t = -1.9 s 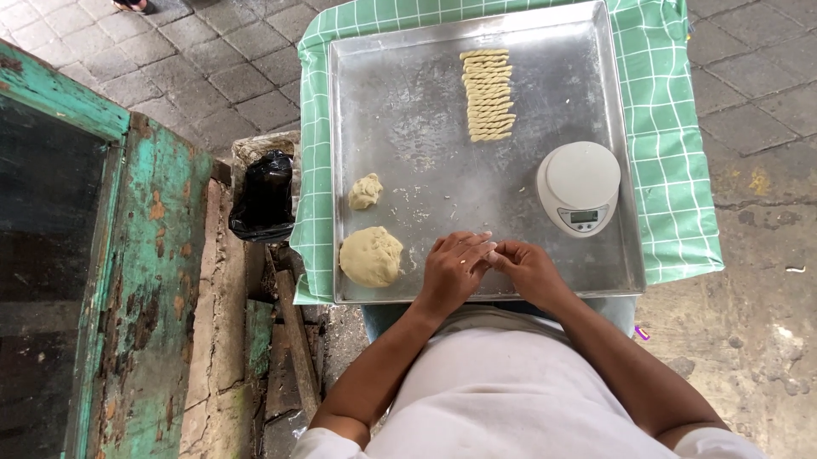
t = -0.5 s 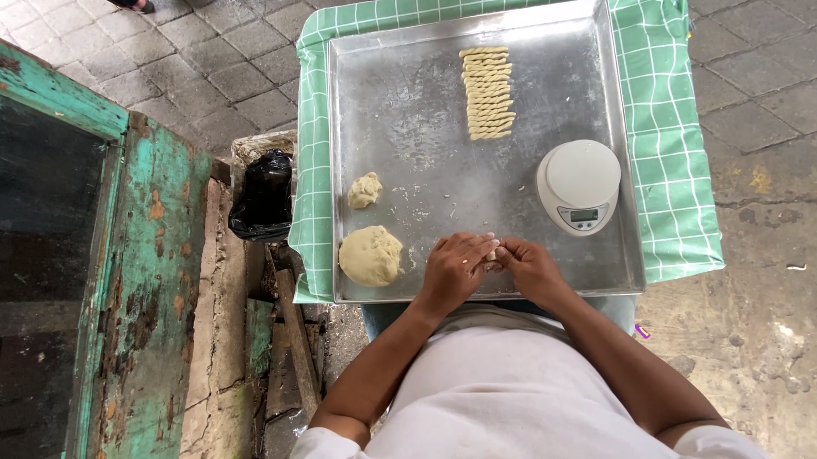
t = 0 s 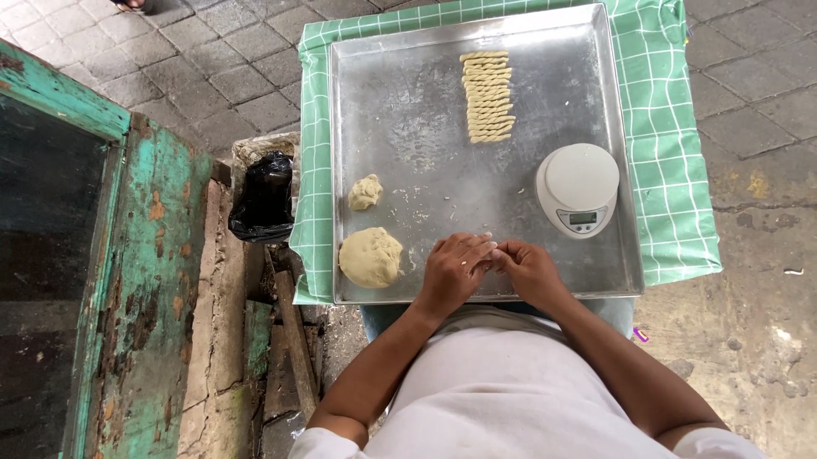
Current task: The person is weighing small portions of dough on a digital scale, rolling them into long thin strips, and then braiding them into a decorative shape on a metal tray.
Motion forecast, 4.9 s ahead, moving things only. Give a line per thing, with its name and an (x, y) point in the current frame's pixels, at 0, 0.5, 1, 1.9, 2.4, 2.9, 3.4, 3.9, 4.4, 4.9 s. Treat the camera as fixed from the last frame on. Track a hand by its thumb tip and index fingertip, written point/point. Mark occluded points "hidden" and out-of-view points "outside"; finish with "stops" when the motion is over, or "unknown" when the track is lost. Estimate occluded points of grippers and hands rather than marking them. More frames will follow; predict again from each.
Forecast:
left hand: (493, 260)/(495, 246) (494, 258)/(493, 249) (494, 255)/(492, 245) (301, 236)/(309, 229) (290, 244)/(288, 251) (274, 252)/(278, 241) (280, 246)/(288, 251) (295, 252)/(282, 247) (275, 255)/(274, 244) (275, 253)/(283, 250)

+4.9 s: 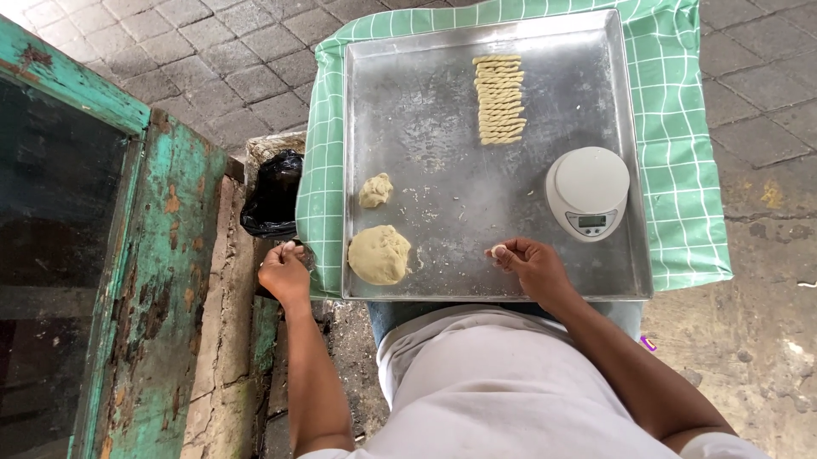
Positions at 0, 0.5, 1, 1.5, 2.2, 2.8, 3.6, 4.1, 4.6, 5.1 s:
left hand: (285, 248)/(293, 245) (302, 239)/(293, 251) (312, 246)/(300, 236) (291, 240)/(299, 247) (283, 261)/(288, 239) (285, 257)/(292, 243) (353, 217)/(338, 200) (359, 218)/(339, 198) stops
right hand: (496, 246)/(491, 251) (497, 245)/(492, 251) (495, 247)/(492, 251) (496, 247)/(491, 253) (495, 249)/(488, 249) (495, 250)/(487, 247) (492, 259)/(492, 243) (489, 257)/(488, 245) (490, 258)/(488, 252) (490, 217)/(486, 194)

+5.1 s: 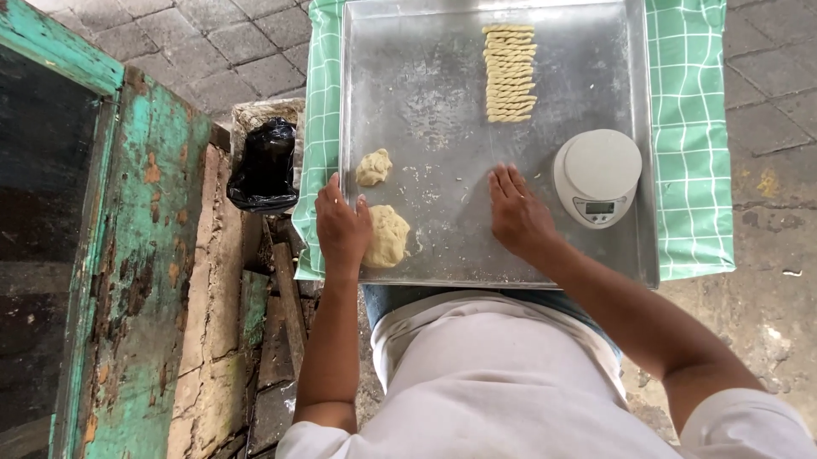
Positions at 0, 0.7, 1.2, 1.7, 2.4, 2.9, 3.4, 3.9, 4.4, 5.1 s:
left hand: (359, 198)/(336, 176) (471, 232)/(476, 202) (463, 219)/(458, 189) (470, 229)/(464, 198) (459, 208)/(465, 188) (455, 206)/(466, 191) (448, 217)/(453, 209) (372, 134)/(337, 110) stops
right hand: (494, 202)/(491, 178) (493, 176)/(488, 146) (486, 181)/(480, 155) (484, 182)/(477, 159) (484, 181)/(477, 159) (484, 183)/(477, 160) (480, 185)/(475, 160) (431, 188)/(437, 147) (463, 232)/(477, 187) (452, 228)/(461, 179)

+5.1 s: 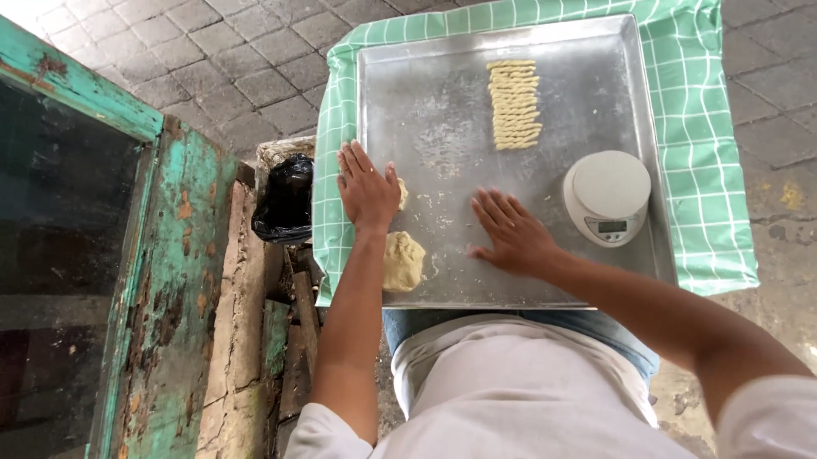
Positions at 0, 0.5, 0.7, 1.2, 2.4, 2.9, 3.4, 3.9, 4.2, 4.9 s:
left hand: (391, 167)/(354, 145) (392, 167)/(357, 145) (391, 166)/(357, 145) (392, 166)/(356, 146) (392, 167)/(356, 146) (392, 167)/(355, 146) (472, 215)/(467, 200) (481, 229)/(480, 223) (487, 238)/(485, 218) (498, 265)/(491, 226)
right hand: (467, 252)/(473, 204) (470, 260)/(477, 211) (441, 217)/(444, 172) (449, 231)/(452, 189) (429, 206)/(434, 166) (432, 215)/(439, 171) (501, 213)/(498, 199) (504, 226)/(507, 229) (511, 226)/(506, 223) (507, 256)/(503, 226)

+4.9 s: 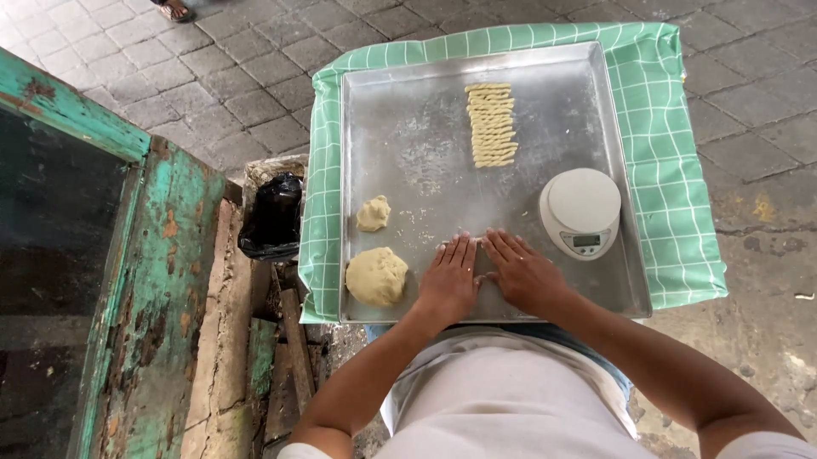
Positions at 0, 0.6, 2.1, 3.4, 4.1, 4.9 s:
small piece of pale dough: (477, 240) (474, 238) (475, 240) (478, 254) (480, 258) (472, 244)
right hand: (487, 272)/(483, 243) (487, 266)/(482, 238) (488, 265)/(481, 239) (486, 281)/(483, 253) (492, 287)/(491, 257) (480, 268)/(475, 240)

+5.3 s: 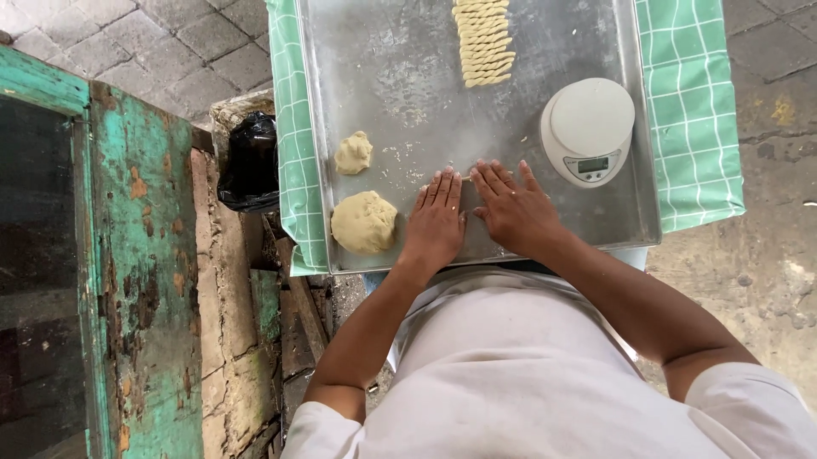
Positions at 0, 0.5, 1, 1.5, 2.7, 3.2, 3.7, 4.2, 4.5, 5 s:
small piece of pale dough: (466, 177) (469, 182) (474, 187) (474, 189) (470, 196) (476, 198) (481, 204) (478, 214) stops
left hand: (463, 216)/(457, 178) (466, 220)/(455, 186) (466, 227)/(454, 193) (455, 216)/(445, 181) (463, 217)/(469, 210) (464, 190)/(472, 185) (470, 206)/(471, 201) (463, 218)/(463, 205) (463, 219)/(463, 215) (465, 222)/(461, 221)
right hand: (475, 206)/(473, 176) (482, 212)/(484, 179) (490, 225)/(495, 189) (503, 216)/(503, 185) (480, 209)/(476, 206) (489, 213)/(488, 208) (494, 212)/(495, 207) stops

